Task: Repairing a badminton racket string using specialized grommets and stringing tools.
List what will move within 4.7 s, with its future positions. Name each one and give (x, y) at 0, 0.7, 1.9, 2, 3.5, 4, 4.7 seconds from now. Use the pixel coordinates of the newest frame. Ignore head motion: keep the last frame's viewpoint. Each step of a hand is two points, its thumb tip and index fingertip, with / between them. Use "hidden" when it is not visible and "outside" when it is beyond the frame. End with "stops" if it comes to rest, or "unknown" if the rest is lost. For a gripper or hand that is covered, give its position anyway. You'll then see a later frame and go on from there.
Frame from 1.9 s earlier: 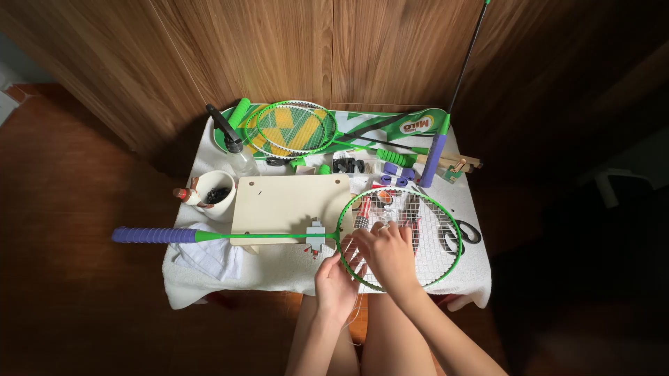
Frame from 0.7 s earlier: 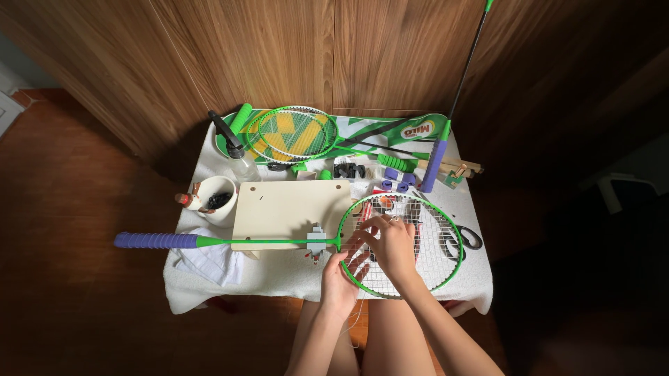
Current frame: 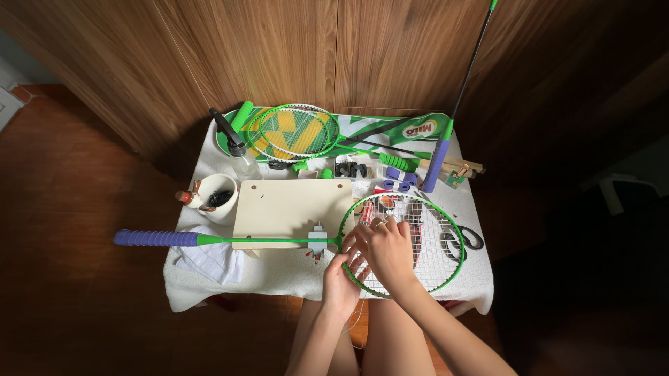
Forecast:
left hand: (347, 254)/(353, 235) (348, 245)/(355, 230) (346, 244)/(353, 226) (344, 244)/(353, 225) (342, 236)/(355, 222) (342, 232)/(358, 219) (345, 232)/(359, 219)
right hand: (360, 239)/(360, 231) (356, 225)/(357, 221) (361, 229)/(361, 222) (361, 230)/(359, 222) (354, 222)/(355, 216) (370, 194)/(370, 195) (361, 208)/(363, 204)

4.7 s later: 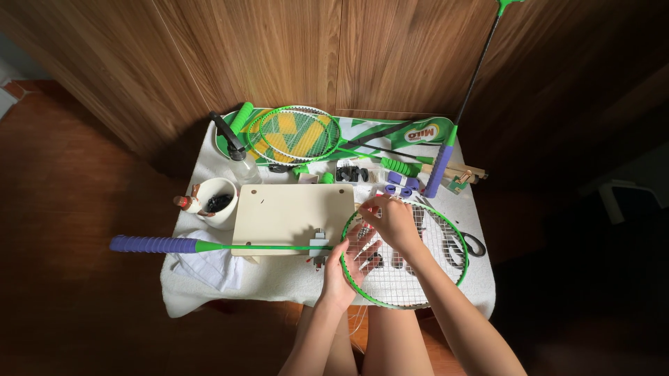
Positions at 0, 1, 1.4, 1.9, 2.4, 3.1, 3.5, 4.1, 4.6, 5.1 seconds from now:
left hand: (346, 238)/(360, 225) (345, 240)/(360, 227) (345, 241)/(359, 228) (343, 240)/(360, 225) (342, 240)/(358, 223) (349, 238)/(359, 223) (351, 235)/(364, 217) (349, 239)/(362, 218) (352, 248)/(363, 235) (306, 273)/(323, 275)
right hand: (362, 214)/(364, 210) (360, 222)/(362, 218) (361, 222)/(363, 218) (363, 226)/(368, 222) (364, 225)/(370, 219) (359, 223)/(359, 220) (370, 201)/(370, 200) (391, 146)/(387, 145) (380, 195)/(379, 192) (404, 194)/(399, 194)

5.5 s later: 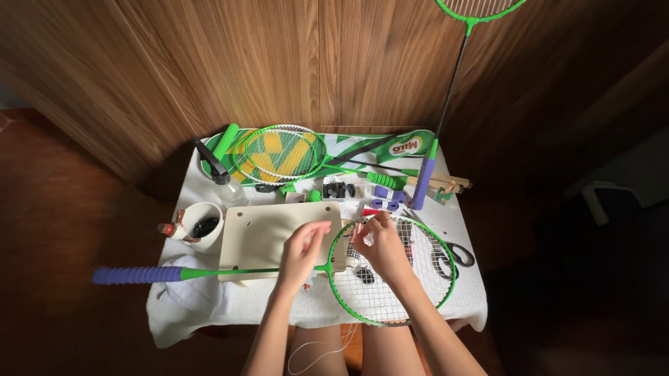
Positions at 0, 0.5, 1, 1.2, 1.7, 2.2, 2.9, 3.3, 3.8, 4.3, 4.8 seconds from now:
thin white racket string: (353, 277) (355, 273) (353, 275) (354, 275) (355, 255) (364, 205) (363, 204) (365, 207) (354, 214) (354, 211) (343, 223)
left hand: (322, 230)/(329, 224) (334, 224)/(334, 215) (337, 217)/(341, 216) (335, 210)/(336, 208) (340, 243)/(340, 240) (340, 242)/(338, 240) (340, 243)/(340, 241) (358, 216)/(356, 216) (344, 210)/(338, 216) (337, 214)/(328, 222) (336, 218)/(329, 225)
right hand: (356, 238)/(365, 235) (357, 232)/(363, 226) (345, 227)/(348, 219) (346, 225)/(347, 222) (401, 134)/(387, 150) (416, 124)/(401, 116) (373, 179)/(382, 175) (381, 195)/(380, 190) (372, 218)/(363, 212) (381, 208)/(378, 200) (369, 285)/(358, 287)

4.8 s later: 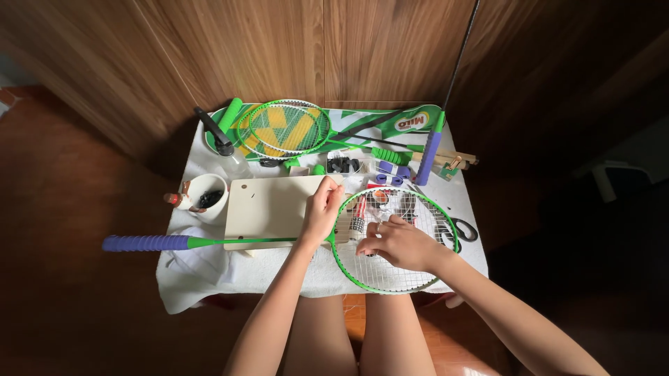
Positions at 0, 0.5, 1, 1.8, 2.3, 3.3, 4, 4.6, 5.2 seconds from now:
thin white racket string: (348, 193) (350, 194) (350, 194) (351, 194) (352, 195) (371, 202) (341, 198) stops
left hand: (341, 188)/(335, 196) (342, 188)/(334, 197) (342, 188)/(334, 196) (342, 188)/(335, 196) (342, 189)/(335, 198) (378, 204)/(381, 215) (315, 239)/(327, 260) (328, 289)/(335, 308) (343, 266)/(352, 284)
right hand: (374, 254)/(362, 255) (372, 240)/(361, 241) (372, 216)/(363, 215) (365, 219)/(359, 220) (368, 209)/(358, 206) (397, 207)/(377, 196) (345, 192)/(342, 196) (349, 195)/(345, 197) (348, 199)/(348, 200)

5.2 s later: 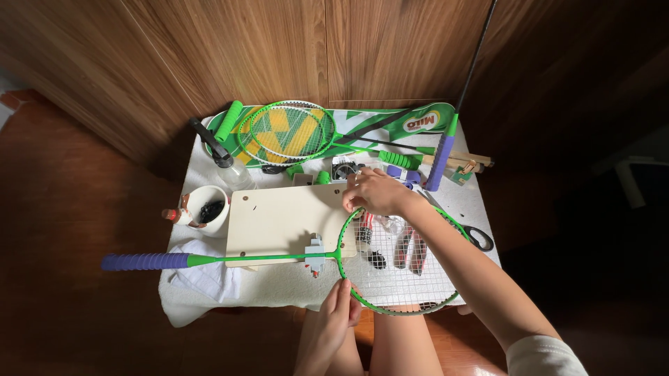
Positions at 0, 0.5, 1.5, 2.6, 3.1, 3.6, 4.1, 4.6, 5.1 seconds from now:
thin white racket string: (350, 210) (349, 210) (348, 211) (349, 212) (349, 211) (346, 208) (349, 202) (360, 214) (340, 187)
left hand: (347, 282)/(357, 301) (345, 284)/(356, 301) (345, 286)/(356, 303) (343, 287)/(355, 302) (344, 287)/(356, 303) (344, 287)/(355, 300) (330, 284)/(356, 293) (340, 272)/(356, 258) (340, 241)/(355, 219)
right hand: (352, 210)/(351, 211) (351, 209)/(352, 209) (349, 210)/(350, 211) (352, 209)/(350, 210) (353, 208)/(348, 207) (351, 203)/(346, 207) (358, 208)/(351, 201) (365, 219)/(361, 216) (375, 207)/(373, 203)

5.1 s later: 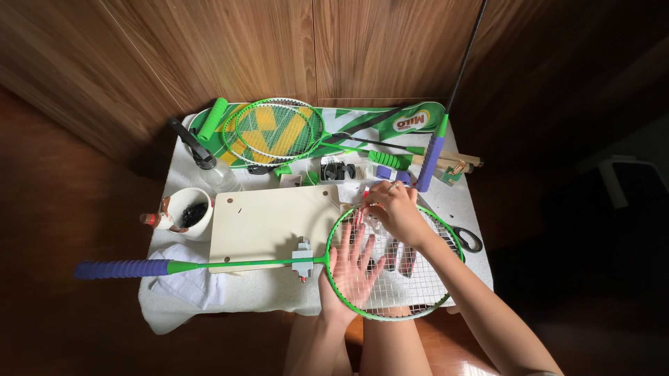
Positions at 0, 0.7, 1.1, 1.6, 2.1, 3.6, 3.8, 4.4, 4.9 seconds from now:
thin white racket string: (332, 190) (325, 198) (312, 194) (312, 196) (311, 197) (313, 198) (315, 197) stops
left hand: (333, 247)/(348, 224) (329, 246)/(350, 225) (326, 248)/(348, 226) (325, 251)/(347, 228) (323, 255)/(344, 232) (317, 259)/(345, 238) stops
right hand: (369, 212)/(366, 207) (355, 241)/(352, 230) (353, 224)/(348, 220) (346, 236)/(345, 225) (345, 242)/(340, 226) (352, 240)/(344, 238) (349, 237)/(344, 237) (354, 235)/(345, 232) (344, 242)/(336, 218)

